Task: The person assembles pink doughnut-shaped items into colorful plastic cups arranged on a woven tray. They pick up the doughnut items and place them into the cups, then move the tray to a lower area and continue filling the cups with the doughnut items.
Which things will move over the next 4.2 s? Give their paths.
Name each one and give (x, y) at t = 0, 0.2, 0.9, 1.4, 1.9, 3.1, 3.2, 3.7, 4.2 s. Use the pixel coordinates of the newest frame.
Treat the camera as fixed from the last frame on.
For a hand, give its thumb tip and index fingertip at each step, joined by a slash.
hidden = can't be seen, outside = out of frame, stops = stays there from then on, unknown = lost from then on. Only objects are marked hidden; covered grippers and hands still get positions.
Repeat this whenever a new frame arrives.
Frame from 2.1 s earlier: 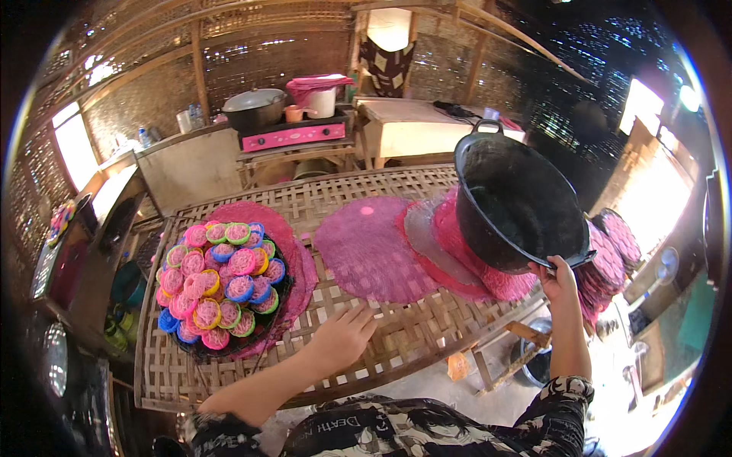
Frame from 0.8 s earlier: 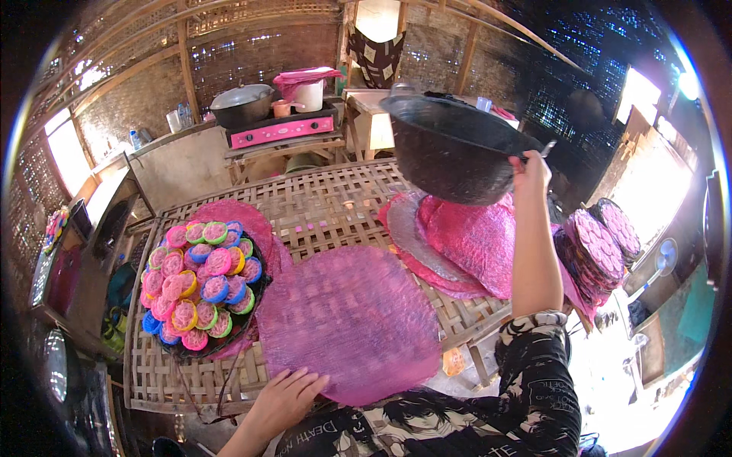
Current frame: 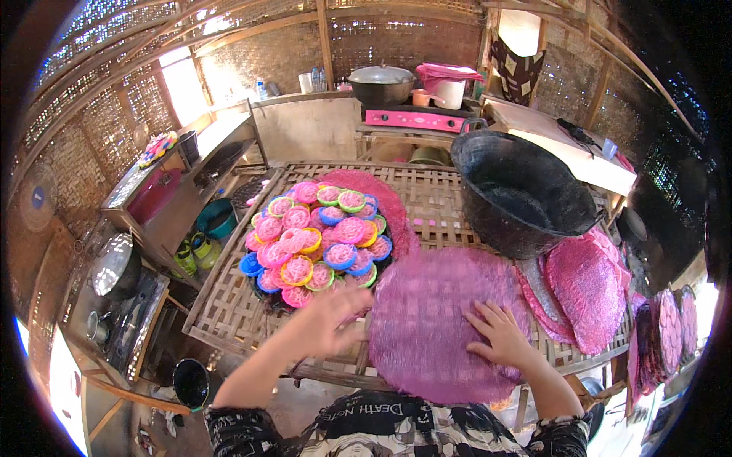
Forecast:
pink plastic mold cup: hidden hidden (344, 224) (361, 225) (464, 293) (505, 203) stops
blue plastic mold cup: (341, 257) (341, 257) (335, 249) (330, 237) hidden (409, 308) (415, 305) (481, 269) (543, 228)
left hand: (361, 333)/(368, 298) (353, 275)/(339, 236) (343, 262)/(323, 218) (342, 258)/(325, 210) (421, 319)/(439, 303) (381, 274)/(386, 230) (361, 276)/(363, 236) (359, 295)/(356, 253) (361, 295)/(359, 255)
right hand: (473, 342)/(474, 312) (460, 307)/(463, 285) (346, 223)/(357, 223) (369, 216)/(368, 221) (468, 313)/(472, 300) (406, 329)/(411, 294) (414, 321)/(418, 288) (432, 257)/(442, 236) (372, 260)/(377, 268)

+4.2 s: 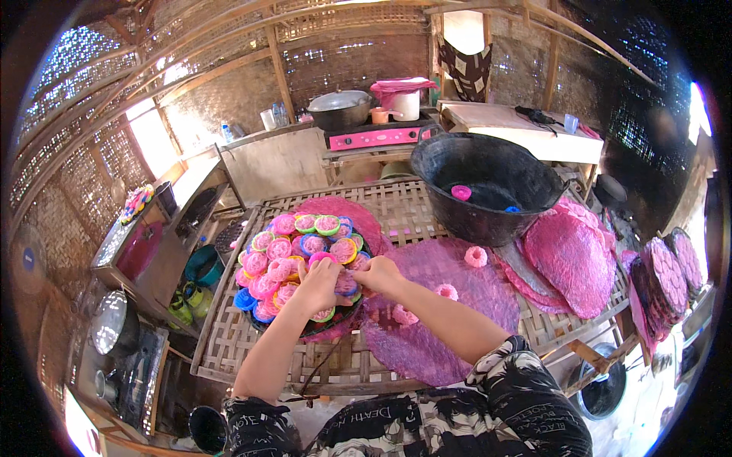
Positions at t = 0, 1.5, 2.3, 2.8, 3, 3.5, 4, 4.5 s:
blue plastic mold cup: (345, 282) (465, 183) stops
yellow plastic mold cup: (343, 250) hidden (305, 259) (445, 271) (454, 231) (450, 185) stops
yellow plastic mold cup: hidden hidden hidden (336, 254) (344, 250) (380, 239) (467, 277) hidden
green plastic mold cup: hidden (326, 225) (326, 225) (326, 225) (326, 225) (326, 225) (326, 225) (342, 208)
left hand: (349, 307)/(341, 271) (407, 230)/(412, 201) (296, 284)/(283, 244) (397, 285)/(397, 256) (348, 269)/(345, 239) (391, 261)/(378, 226) (333, 224)/(321, 196) (360, 222)/(341, 191)
right hand: (353, 273)/(360, 281) (461, 227)/(463, 222) (316, 257)/(316, 263) (448, 276)/(452, 265) (458, 242)/(464, 229) (425, 216)/(434, 205) (457, 291)/(460, 266) (470, 198)/(487, 166)

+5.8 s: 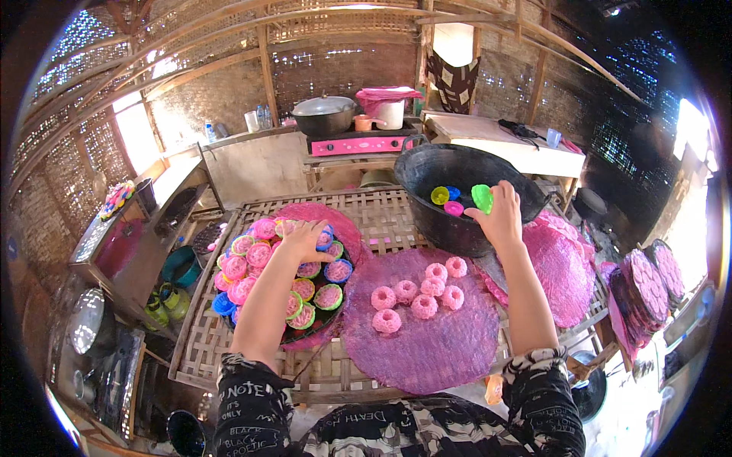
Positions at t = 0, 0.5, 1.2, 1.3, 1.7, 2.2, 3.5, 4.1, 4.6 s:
green plastic mold cup: (483, 198) (466, 207) stops
blue plastic mold cup: (323, 239) (383, 232) (412, 283) (411, 282) (412, 273) (471, 208) (462, 226) (462, 226) hidden
blue plastic mold cup: hidden hidden (307, 254) (305, 254) (313, 247) (407, 288) hidden hidden hidden
yellow plastic mold cup: hidden hidden hidden hidden hidden (259, 308) (292, 302) (419, 305) (472, 233)
green plastic mold cup: hidden hidden hidden hidden hidden hidden (300, 320) (300, 320) (369, 293)
left hand: (329, 262)/(322, 223) (391, 253)/(388, 202) (301, 276)/(307, 249) (297, 277)/(304, 250) (319, 264)/(315, 228) (417, 306)/(406, 274) (290, 327)/(297, 287) (388, 338)/(402, 281) (370, 314)/(383, 265)
right hand: (470, 212)/(492, 193) (411, 237)/(405, 238) (397, 281)/(410, 265) (399, 277)/(409, 263) (411, 271)/(406, 255) (466, 201)/(478, 188) (373, 316)/(375, 280) (430, 302)/(417, 298) (459, 256)/(482, 230)

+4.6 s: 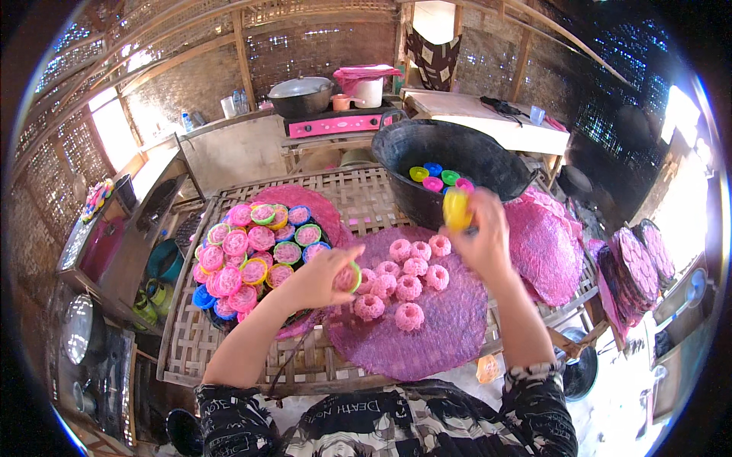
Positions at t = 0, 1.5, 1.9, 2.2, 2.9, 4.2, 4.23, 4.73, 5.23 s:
yellow plastic mold cup: (457, 209) hidden (443, 197) (443, 197) (443, 197) hidden hidden hidden hidden
green plastic mold cup: (347, 278) (423, 190) (423, 190) (423, 190) (423, 190) hidden hidden hidden hidden
pink plastic mold cup: hidden (301, 280) (371, 314) (420, 239) hidden hidden hidden hidden hidden
yellow plastic mold cup: (254, 271) (254, 271) (254, 271) (253, 274) (344, 246) hidden hidden hidden hidden
pink plastic mold cup: hidden hidden hidden hidden hidden (233, 299) (234, 298) (336, 294) (457, 294)
pink plastic mold cup: hidden hidden hidden hidden hidden hidden hidden (188, 272) (240, 237)
left hand: (350, 300)/(361, 247) (314, 303)/(297, 241) (344, 332)/(329, 271) (267, 293)/(243, 255) (347, 270)/(343, 210) (244, 308)/(232, 288) (243, 306)/(232, 287) (341, 322)/(341, 279) (253, 245)/(232, 224)
right hand: (443, 234)/(468, 206) (347, 295)/(346, 278) (378, 336)/(370, 311) (420, 265)/(428, 236) (340, 249)/(340, 244) (316, 297)/(312, 270) (315, 302)/(311, 276) (360, 290)/(342, 297) (455, 301)/(465, 281)

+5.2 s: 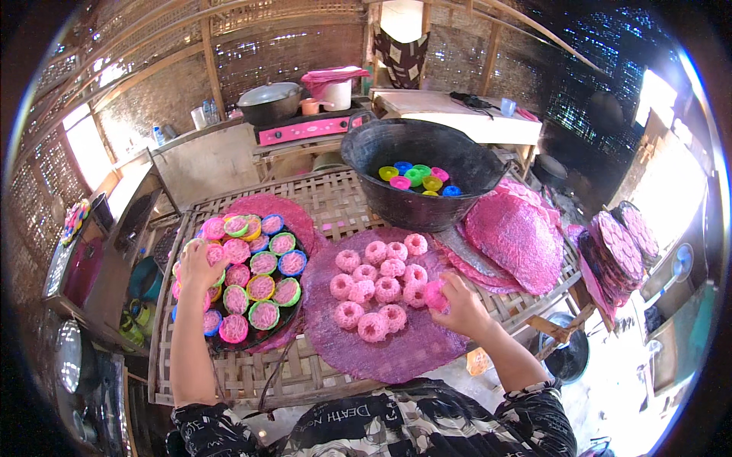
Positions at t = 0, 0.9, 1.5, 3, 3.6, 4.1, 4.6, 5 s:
pink plastic mold cup: (213, 254) (377, 241) (455, 202) hidden hidden hidden hidden hidden
green plastic mold cup: hidden (274, 273) (275, 273) (450, 191) hidden hidden hidden hidden
pink plastic mold cup: hidden hidden hidden hidden (181, 280) (276, 251) (323, 235) hidden
left hand: (226, 261)/(204, 240) (390, 260)/(381, 198) (280, 273)/(274, 241) (209, 246)/(181, 225) (194, 288)/(168, 256) (300, 278)/(267, 208) (211, 253)/(187, 224) (219, 247)/(186, 223)
right hand: (436, 302)/(444, 281) (386, 229)/(383, 223) (450, 212)/(459, 183) (453, 210)/(459, 183) (298, 280)/(288, 252) (281, 253)/(285, 257) (333, 254)/(336, 232) (396, 197)/(411, 170)

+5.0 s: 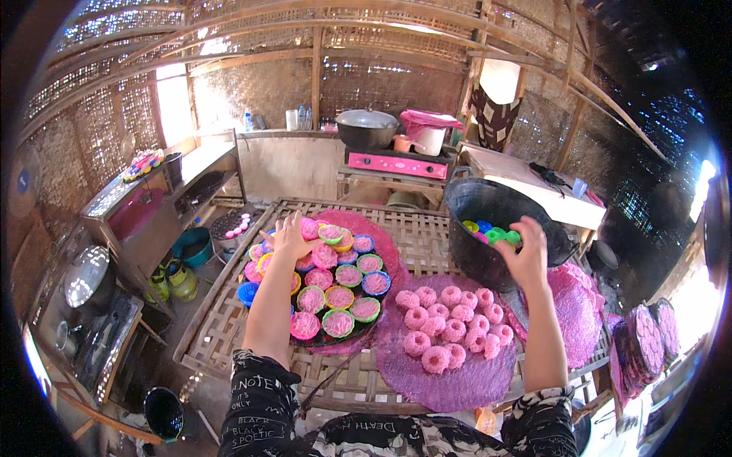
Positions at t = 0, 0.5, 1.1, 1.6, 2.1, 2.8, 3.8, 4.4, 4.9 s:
pink plastic mold cup: (308, 228) (311, 236) (458, 296) (490, 323) hidden hidden hidden hidden hidden
green plastic mold cup: (331, 233) (331, 233) (331, 233) (331, 233) (331, 233) (346, 234) (545, 284) (518, 248) (518, 248)
green plastic mold cup: (286, 237) (286, 237) (286, 237) (286, 237) (288, 236) (310, 254) (428, 329) (413, 342) (373, 359)
left hand: (323, 243)/(295, 210) (316, 235)/(308, 221) (455, 313)/(474, 266) (447, 316)/(471, 276) (301, 249)/(282, 216) (322, 270)/(304, 225) (420, 347)/(437, 308) (465, 295)/(477, 253) (340, 274)/(335, 233)
right hand: (502, 245)/(518, 227) (492, 280)/(503, 264) (470, 303)/(470, 285) (487, 332)/(493, 300) (440, 220)/(448, 199) (342, 246)/(341, 226) (538, 286)/(563, 273) (465, 286)/(462, 267) (380, 373)/(362, 356)

